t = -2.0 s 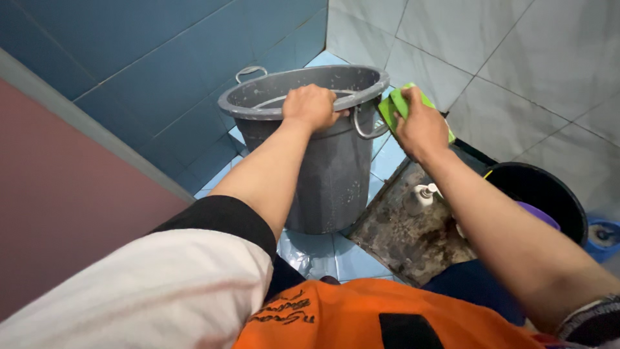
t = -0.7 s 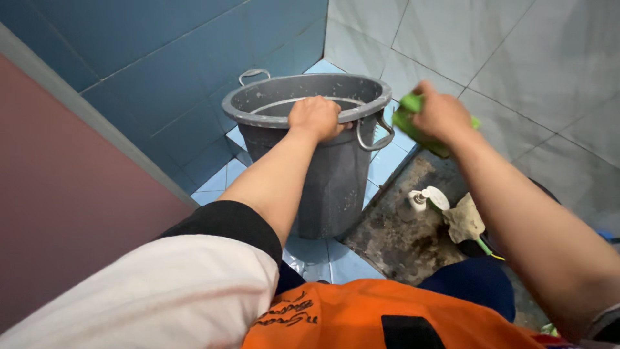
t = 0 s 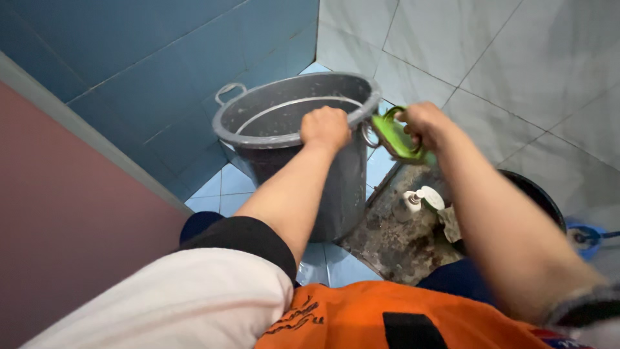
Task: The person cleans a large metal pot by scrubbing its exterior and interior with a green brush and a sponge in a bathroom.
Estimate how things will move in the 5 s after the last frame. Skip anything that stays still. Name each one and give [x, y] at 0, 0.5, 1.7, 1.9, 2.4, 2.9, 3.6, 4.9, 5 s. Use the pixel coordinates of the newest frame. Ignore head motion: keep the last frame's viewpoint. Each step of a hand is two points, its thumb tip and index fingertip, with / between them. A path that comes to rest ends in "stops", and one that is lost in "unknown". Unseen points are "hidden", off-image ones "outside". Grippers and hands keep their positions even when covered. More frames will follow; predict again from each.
green handled scrub brush: [399, 138] [387, 118] [380, 148] [410, 111] [373, 87] [344, 86] [366, 126] [352, 110] [343, 135]
left hand: [344, 130]/[335, 125] [344, 116]/[342, 118] [344, 124]/[334, 118] [349, 135]/[340, 129] [332, 128]/[323, 123] [320, 126]/[314, 118] [327, 131]/[321, 125] [333, 110]/[300, 109] [333, 109]/[301, 109]
right hand: [394, 114]/[396, 120] [384, 115]/[405, 120] [395, 148]/[382, 139] [425, 111]/[411, 99] [387, 70]/[399, 72] [338, 77]/[348, 60] [388, 126]/[378, 130] [362, 105]/[372, 112] [357, 119]/[370, 123]

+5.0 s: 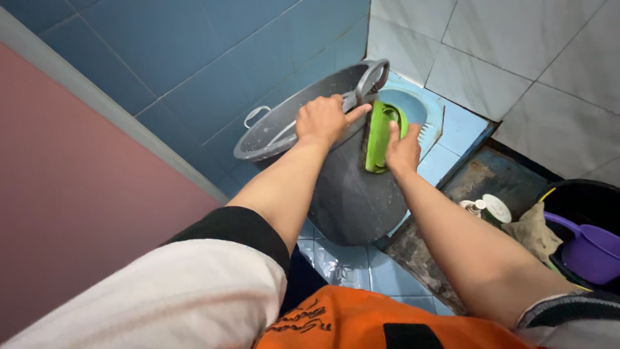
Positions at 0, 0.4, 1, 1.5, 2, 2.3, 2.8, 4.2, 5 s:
large gray bucket with handles: [334, 157] [337, 156] [341, 158] [344, 153] [339, 156] [334, 158] [340, 154] [347, 163] [349, 163]
green handled scrub brush: [384, 136] [405, 112] [417, 109] [422, 97] [418, 105] [413, 113] [423, 98] [425, 133] [402, 145]
left hand: [372, 110]/[339, 110] [380, 112]/[346, 109] [383, 111]/[348, 110] [390, 110]/[357, 111] [385, 109]/[350, 112] [382, 114]/[349, 116] [387, 111]/[352, 112] [393, 132]/[368, 124] [380, 127]/[360, 118]
right hand: [399, 118]/[414, 122] [405, 109]/[425, 109] [411, 103]/[431, 97] [401, 104]/[423, 93] [401, 107]/[423, 94] [389, 113]/[411, 106] [397, 104]/[418, 88] [422, 130]/[415, 118] [424, 118]/[412, 131]

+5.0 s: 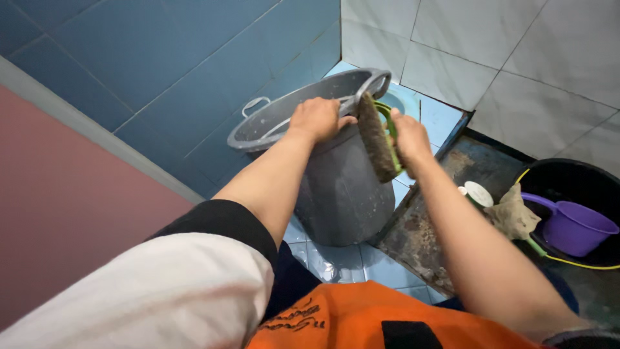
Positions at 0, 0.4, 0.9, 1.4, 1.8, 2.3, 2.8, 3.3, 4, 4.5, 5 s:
large gray bucket with handles: [329, 159] [323, 161] [323, 158] [319, 158] [319, 154] [319, 157] [317, 151] [316, 151] [319, 150] [319, 152] [322, 145]
green handled scrub brush: [380, 138] [377, 152] [354, 146] [348, 126] [340, 128] [359, 124] [353, 138] [343, 138] [342, 131] [381, 183] [388, 188]
left hand: [355, 122]/[336, 114] [339, 127]/[326, 118] [342, 117]/[330, 108] [339, 117]/[310, 111] [330, 115]/[299, 115] [332, 125]/[304, 116] [334, 117]/[305, 112] [332, 108]/[309, 101] [343, 101]/[312, 105] [343, 109]/[314, 110] [330, 110]/[314, 98]
right hand: [398, 109]/[388, 123] [382, 122]/[377, 138] [372, 131]/[384, 135] [358, 103]/[373, 108] [346, 110]/[361, 112] [373, 104]/[387, 113] [366, 125]/[379, 130] [354, 129]/[378, 121] [352, 126]/[378, 109] [398, 163]/[414, 157] [398, 171]/[418, 167]

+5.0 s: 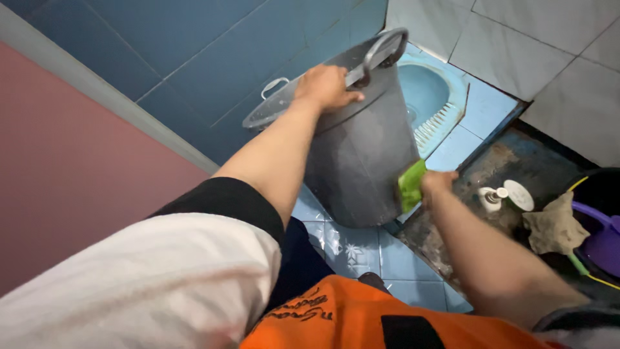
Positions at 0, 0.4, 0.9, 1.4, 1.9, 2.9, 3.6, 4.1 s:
large gray bucket with handles: [349, 134] [352, 140] [345, 137] [348, 135] [352, 134] [353, 143] stops
green handled scrub brush: [412, 185] [359, 170] [367, 146] [411, 155] [360, 177] [359, 133] [347, 123] [361, 125]
left hand: [362, 97]/[346, 82] [370, 101]/[355, 84] [362, 98]/[347, 84] [361, 96]/[345, 80] [365, 91]/[350, 79] [355, 56]/[344, 86] [351, 56]/[345, 81] [376, 95]/[339, 94]
right hand: [425, 169]/[448, 167] [361, 188]/[368, 168] [378, 150]/[399, 139] [430, 141]/[445, 140] [361, 199]/[352, 180] [377, 119]/[390, 107] [361, 107]/[376, 97] [379, 117]/[397, 108]

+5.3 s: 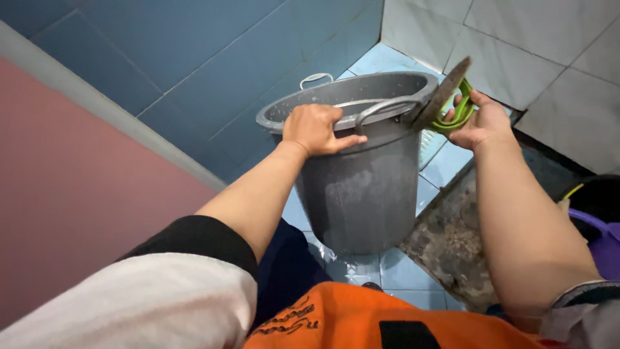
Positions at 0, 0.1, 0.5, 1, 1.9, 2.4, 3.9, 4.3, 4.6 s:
large gray bucket with handles: [355, 161] [352, 162] [352, 165] [380, 160] [377, 154] [374, 154] [364, 155] [366, 150] [354, 159]
green handled scrub brush: [448, 99] [448, 103] [466, 109] [458, 93] [442, 98] [432, 86] [408, 142] [422, 215] [406, 150]
left hand: [362, 139]/[329, 128] [361, 141]/[328, 131] [361, 145]/[370, 107] [357, 152]/[367, 140] [376, 145]/[365, 102] [367, 145]/[355, 99] [380, 90]/[359, 98] [372, 81]/[353, 90] [367, 92]/[348, 100]
right hand: [473, 93]/[460, 90] [470, 97]/[456, 92] [482, 107]/[464, 88] [483, 84]/[456, 74] [452, 70]/[468, 75] [442, 53]/[458, 61] [428, 120]/[434, 131] [445, 200]/[453, 209] [425, 124]/[428, 134]

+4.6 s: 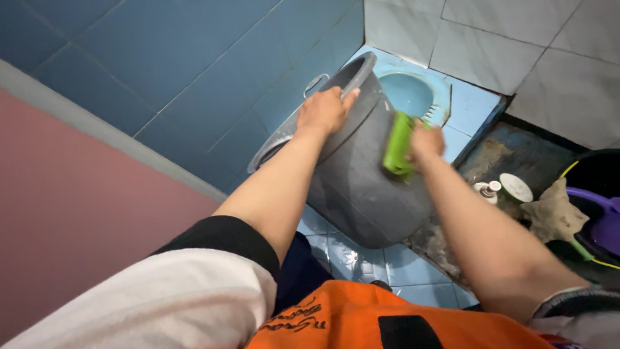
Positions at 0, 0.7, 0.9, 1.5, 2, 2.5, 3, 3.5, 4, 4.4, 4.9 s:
large gray bucket with handles: [349, 157] [350, 157] [352, 153] [365, 155] [407, 123] [412, 146] [400, 136] [411, 122] [409, 130] [402, 148] [399, 145]
green handled scrub brush: [402, 144] [394, 119] [424, 167] [417, 234] [550, 157] [546, 123] [518, 92] [526, 79] [508, 95] [470, 122] [454, 150]
left hand: [356, 90]/[339, 99] [358, 94]/[338, 103] [354, 95]/[337, 102] [370, 96]/[348, 99] [321, 98]/[315, 112] [331, 136]/[331, 149] [323, 150]/[329, 157] [333, 134]/[336, 142] [339, 173]/[337, 194] [356, 221]/[358, 230] [342, 201]/[322, 216]
right hand: [419, 117]/[424, 127] [413, 95]/[417, 102] [440, 142]/[440, 158] [435, 238]/[426, 236] [574, 153]/[555, 145] [567, 109]/[566, 122] [537, 77]/[538, 88] [542, 59]/[540, 67] [520, 79]/[519, 88] [471, 118]/[479, 94] [456, 154]/[467, 128]

